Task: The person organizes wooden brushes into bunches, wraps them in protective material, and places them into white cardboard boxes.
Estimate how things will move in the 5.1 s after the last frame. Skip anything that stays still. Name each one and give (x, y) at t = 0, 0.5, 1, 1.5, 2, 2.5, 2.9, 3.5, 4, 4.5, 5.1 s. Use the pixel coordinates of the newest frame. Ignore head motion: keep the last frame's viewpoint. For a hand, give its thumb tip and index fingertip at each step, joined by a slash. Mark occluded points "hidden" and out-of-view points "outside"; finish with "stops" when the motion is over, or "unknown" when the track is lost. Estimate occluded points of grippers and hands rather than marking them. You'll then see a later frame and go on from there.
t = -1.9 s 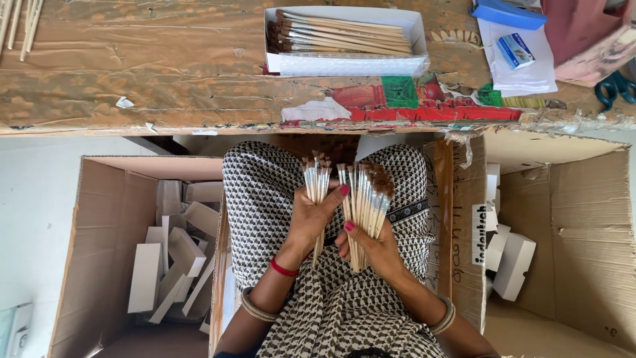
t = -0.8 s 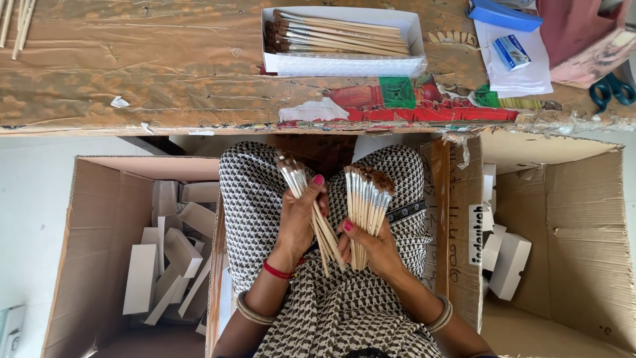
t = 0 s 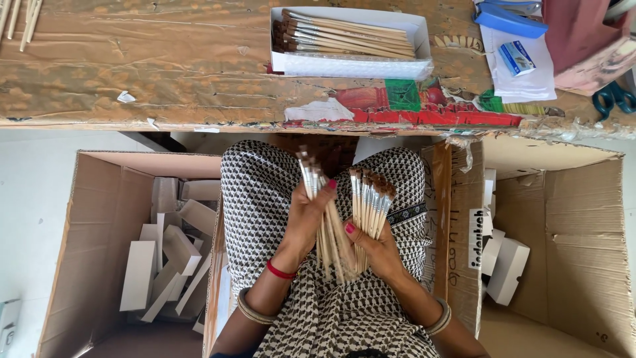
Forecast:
large bunch of wooden brushes: (321, 207) (316, 202) (326, 205) (328, 204) (323, 203) (323, 204) (329, 207) (328, 207) (335, 216) (316, 241) (313, 202)
small bunch of wooden brushes: (369, 214) (368, 215) (371, 213) (371, 213) (368, 213) (372, 214) (374, 215) (379, 217) (376, 223) (380, 228) (370, 212)
left hand: (337, 187)/(334, 180) (341, 189)/(340, 182) (348, 195)/(345, 195) (351, 191)/(349, 185) (347, 187)/(344, 174) (347, 187)/(343, 179) (352, 190)/(349, 187) (351, 193)/(347, 186) (361, 206)/(361, 199) (335, 240)/(331, 229) (335, 194)/(314, 186)
right hand: (352, 225)/(344, 218) (351, 224)/(341, 216) (351, 222)/(344, 216) (353, 223)/(344, 220) (353, 222)/(343, 213) (357, 223)/(346, 223) (358, 222)/(349, 226) (363, 221)/(350, 229) (360, 226)/(350, 224) (365, 244)/(354, 239) (363, 229)/(350, 239)

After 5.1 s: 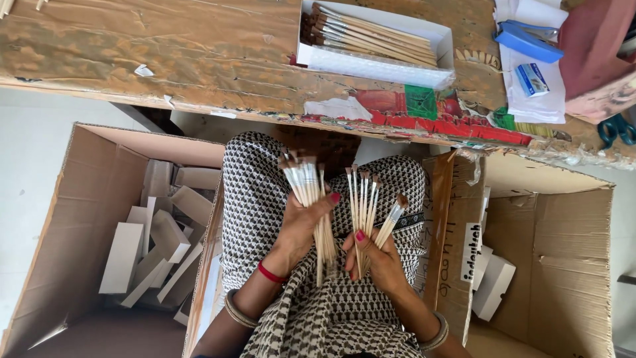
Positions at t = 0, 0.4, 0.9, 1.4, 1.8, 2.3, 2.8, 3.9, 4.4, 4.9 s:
large bunch of wooden brushes: (314, 207) (316, 214) (320, 215) (323, 218) (320, 224) (287, 257) (169, 195) (132, 66) (390, 143) (456, 126)
small bunch of wooden brushes: (370, 221) (370, 227) (371, 232) (365, 233) (365, 233) (130, 1) outside stops
white paper sheet: (535, 87) (535, 87) (535, 87) (535, 87) (535, 87) (535, 87) (535, 87) (535, 87) (511, 96) (572, 68)
small blue staple box: (532, 80) (532, 80) (532, 80) (532, 80) (532, 80) (532, 80) (532, 80) (532, 80) (501, 61) (509, 73)
left hand: (336, 200)/(315, 191) (338, 201)/(324, 189) (343, 209)/(337, 191) (346, 213)/(343, 193) (343, 214)/(340, 207) (311, 253)/(302, 234) (188, 182)/(167, 161) (143, 59)/(143, 44) (372, 138)/(396, 125) (459, 126)/(466, 118)
right hand: (361, 237)/(347, 246) (360, 239)/(346, 259) (358, 239)/(346, 266) (359, 243)/(346, 280) (352, 239)/(338, 263) (146, 34)/(131, 22) (445, 334)/(428, 334) (475, 63)/(475, 52) (471, 77)/(466, 75) (521, 69)/(506, 63)

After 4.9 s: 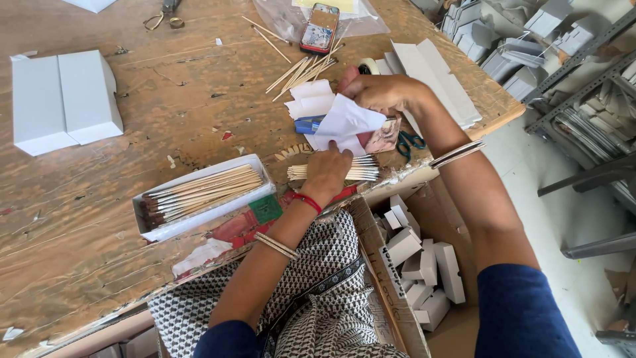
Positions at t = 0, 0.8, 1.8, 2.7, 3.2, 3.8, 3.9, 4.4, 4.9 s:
large bunch of wooden brushes: (333, 169) (100, 208) (229, 169) (229, 197) (227, 193) (215, 205) stops
open white cardboard box: (204, 198) (204, 198) (204, 198) (204, 198) (230, 197) (227, 202) (214, 208) stops
white paper sheet: (344, 124) (234, 179) (244, 192) hidden hidden hidden hidden hidden hidden
clear bubble wrap sheet: (212, 216) (212, 216) (212, 216) (212, 216) (237, 217) (237, 245) stops
small blue staple box: (315, 138) (325, 153) stops
left hand: (338, 167)/(341, 158) (163, 218)/(150, 189) (238, 187)/(229, 168) (222, 214)/(213, 184) (192, 241)/(178, 189) (192, 249)/(173, 197) (171, 249)/(149, 197) (215, 209)/(211, 192) (318, 192)/(326, 180)
right hand: (353, 111)/(342, 110) (223, 177)/(229, 182) (267, 170)/(266, 172) (258, 211)/(251, 173) (305, 200)/(284, 156) (305, 197)/(285, 156) (317, 205)/(300, 183) (392, 249)/(373, 261) (354, 157)/(346, 156)

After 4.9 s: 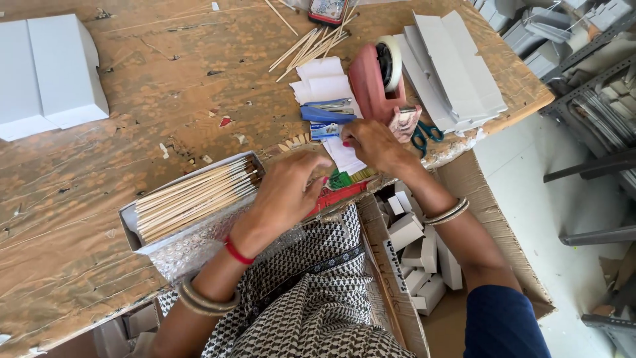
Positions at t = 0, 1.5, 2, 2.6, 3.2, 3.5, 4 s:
white paper sheet: (345, 151) (222, 180) (226, 175) (227, 185) (222, 175) (227, 178) (227, 178)
clear bubble wrap sheet: (214, 249) (214, 249) (214, 249) (214, 249) (240, 206) (212, 175) (212, 167)
left hand: (317, 176)/(327, 164) (160, 171)/(137, 159) (275, 188)/(233, 158) (213, 222)/(182, 182) (192, 226)/(202, 194) (183, 187)/(177, 188) (173, 169)/(145, 144)
right hand: (357, 140)/(348, 139) (269, 142)/(277, 143) (274, 148)/(280, 136) (286, 201)/(251, 166) (283, 175)/(268, 171) (262, 160)/(264, 145) (266, 148)/(264, 138)

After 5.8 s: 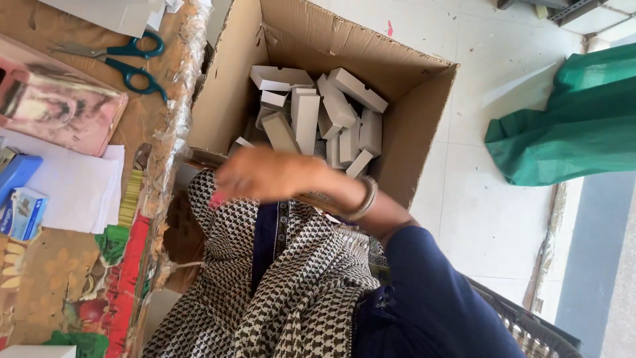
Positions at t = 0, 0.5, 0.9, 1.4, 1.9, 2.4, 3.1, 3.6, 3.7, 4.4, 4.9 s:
white cardboard box lid: (336, 102) (337, 108) (354, 83) outside outside outside outside outside outside outside outside
right hand: (223, 198)/(234, 199) (335, 120)/(351, 120) (361, 93)/(378, 63) outside outside outside outside outside outside outside (99, 117)/(98, 115)

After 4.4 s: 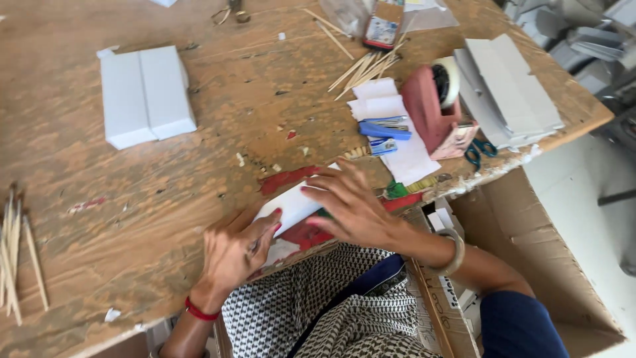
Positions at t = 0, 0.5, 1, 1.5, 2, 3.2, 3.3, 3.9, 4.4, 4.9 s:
open white cardboard box: (296, 205) (291, 208) (288, 210) (307, 200) (306, 199) (264, 191) (263, 192) (303, 212) (285, 194) (309, 175)
white cardboard box lid: (296, 201) (296, 205) (292, 206) (306, 198) (305, 197) (271, 186) (269, 188) (300, 213) (283, 194) (307, 172)
left hand: (271, 227)/(278, 214) (270, 230)/(268, 225) (265, 233)/(264, 223) (278, 224)/(278, 206) (254, 231)/(294, 216) (263, 183)/(256, 172) (264, 184)/(256, 170) (304, 233)/(298, 223) (277, 217)/(292, 199) (284, 217)/(277, 174)
right hand: (308, 221)/(308, 191) (450, 111)/(443, 111) (448, 121)/(446, 124) (332, 199)/(299, 224) (339, 222)/(323, 220) (457, 129)/(453, 126) (460, 129)/(458, 128) (373, 189)/(313, 240) (344, 201)/(299, 212) (476, 129)/(488, 110)

